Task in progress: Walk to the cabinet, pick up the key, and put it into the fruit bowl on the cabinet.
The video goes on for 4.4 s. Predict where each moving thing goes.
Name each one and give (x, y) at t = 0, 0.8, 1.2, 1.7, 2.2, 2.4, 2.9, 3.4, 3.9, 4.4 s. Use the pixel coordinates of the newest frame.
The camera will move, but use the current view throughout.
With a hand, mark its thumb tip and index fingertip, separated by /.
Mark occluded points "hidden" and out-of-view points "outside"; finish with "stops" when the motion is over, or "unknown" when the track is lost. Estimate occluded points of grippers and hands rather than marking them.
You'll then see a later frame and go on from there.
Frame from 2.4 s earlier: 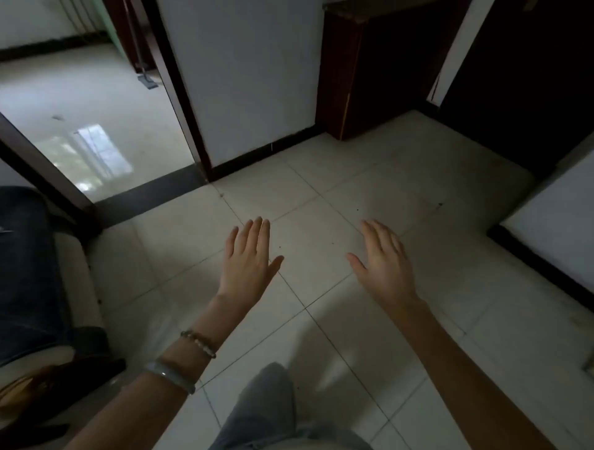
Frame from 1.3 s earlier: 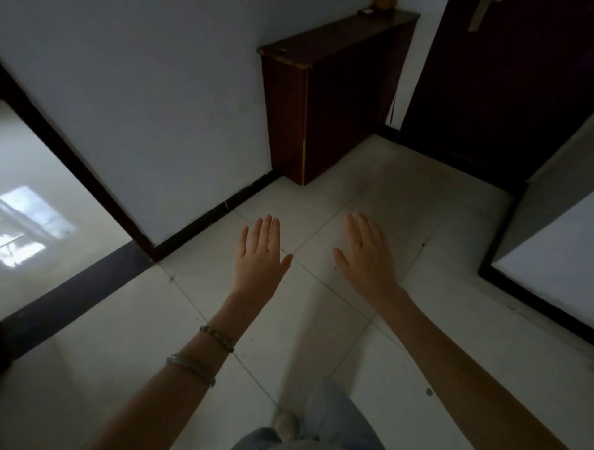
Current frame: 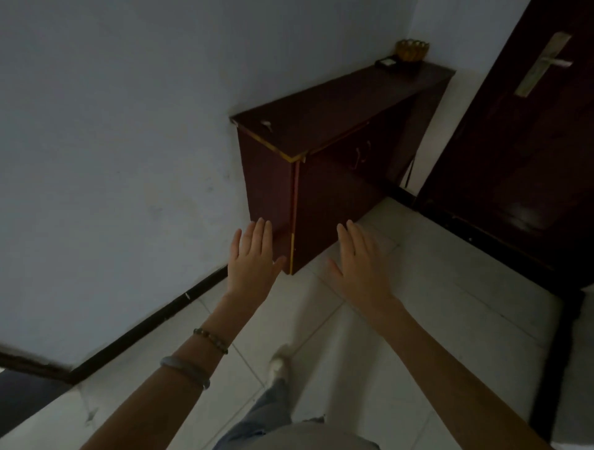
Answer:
brass-toned metal key: (267, 125) (267, 125) (267, 125) (267, 125) (267, 121) (266, 123) (264, 125) (269, 116) (320, 99) (393, 97)
left hand: (283, 259)/(263, 227) (271, 161)/(258, 136) (274, 135)/(258, 116) (259, 128)/(240, 113) (257, 132)/(240, 116) (255, 132)/(238, 117) (251, 132)/(233, 116) (249, 130)/(230, 114) (302, 113)/(289, 94) (371, 101)/(362, 84)
right hand: (330, 262)/(343, 228) (306, 158)/(315, 135) (304, 126)/(308, 106) (284, 116)/(283, 102) (268, 116)/(270, 116) (263, 123)/(267, 121) (267, 124)/(267, 125) (272, 111)/(270, 112) (324, 98)/(324, 96) (398, 96)/(398, 95)

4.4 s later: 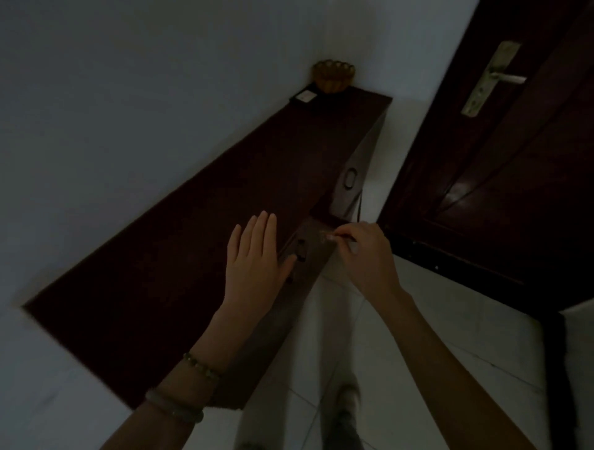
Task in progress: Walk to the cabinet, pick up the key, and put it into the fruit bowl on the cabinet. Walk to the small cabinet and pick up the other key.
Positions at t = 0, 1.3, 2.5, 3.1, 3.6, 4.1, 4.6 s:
brass-toned metal key: (329, 237) (398, 98) (337, 71) (336, 74) (336, 74) hidden hidden
left hand: (290, 254)/(266, 220) (371, 113)/(359, 93) (331, 81)/(317, 71) (329, 83)/(315, 74) (320, 96)/(303, 89) (338, 166)/(326, 170) (386, 266)/(390, 294)
right hand: (338, 238)/(337, 234) (401, 99)/(401, 98) (337, 72)/(335, 73) (336, 69)/(332, 65) (330, 78)/(321, 64) (334, 148)/(316, 137) (370, 241)/(356, 243)

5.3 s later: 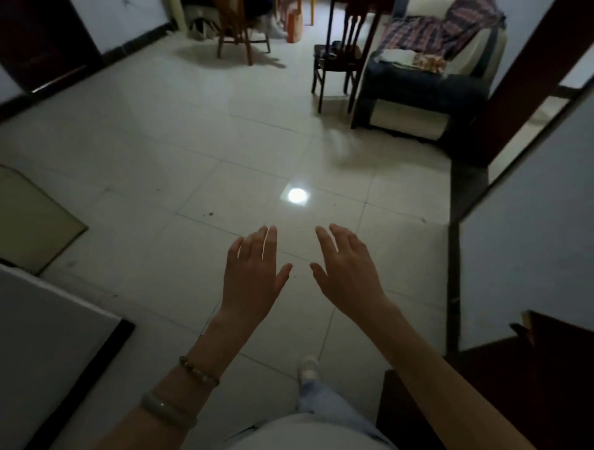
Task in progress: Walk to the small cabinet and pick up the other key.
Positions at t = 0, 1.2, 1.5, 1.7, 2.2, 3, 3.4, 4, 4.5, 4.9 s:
left hand: (285, 269)/(265, 234) (164, 122)/(139, 112) (142, 104)/(118, 98) (126, 84)/(104, 84) (82, 61)/(60, 63) outside outside outside outside outside
right hand: (313, 265)/(323, 226) (176, 116)/(172, 93) (152, 98)/(146, 78) (133, 82)/(127, 63) (91, 57)/(80, 43) outside outside outside outside outside

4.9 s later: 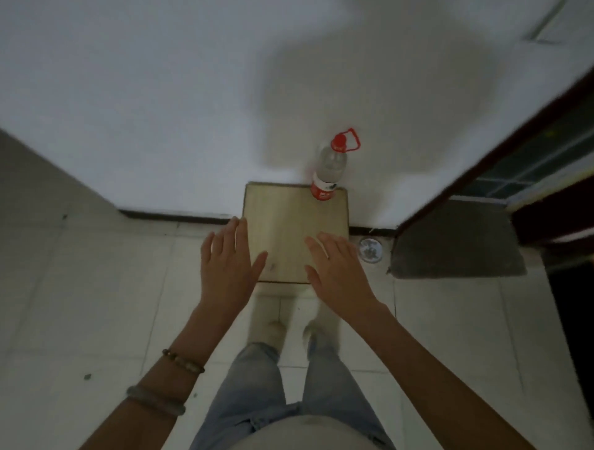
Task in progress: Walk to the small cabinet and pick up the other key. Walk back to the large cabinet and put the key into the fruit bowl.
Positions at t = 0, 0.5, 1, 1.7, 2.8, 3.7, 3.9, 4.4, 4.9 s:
silver metal key: (273, 264) (273, 264) (273, 264) (269, 267) (163, 377) outside outside outside outside
left hand: (260, 254)/(236, 226) (252, 287)/(224, 270) (247, 294)/(225, 281) (238, 292)/(212, 283) (147, 435)/outside outside outside outside outside
right hand: (311, 269)/(311, 241) (292, 266)/(288, 252) (278, 268)/(271, 264) (267, 261)/(269, 265) (138, 367)/(135, 377) outside outside outside outside

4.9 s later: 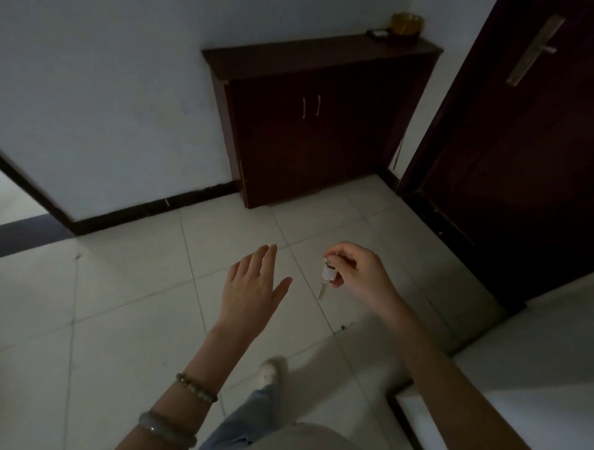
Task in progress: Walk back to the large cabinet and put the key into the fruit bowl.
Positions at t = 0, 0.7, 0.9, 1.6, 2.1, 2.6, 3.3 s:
silver metal key: (328, 276) (357, 137) (374, 110) (393, 62) (399, 35) (412, 24) (408, 22)
left hand: (287, 280)/(269, 250) (327, 137)/(318, 118) (348, 113)/(339, 97) (373, 65)/(367, 54) (384, 36)/(381, 25) (398, 25)/(393, 14) (397, 20)/(390, 12)
right hand: (332, 258)/(324, 259) (360, 126)/(356, 125) (378, 100)/(373, 98) (395, 56)/(393, 49) (403, 29)/(400, 24) (414, 18)/(412, 15) (410, 16)/(407, 17)

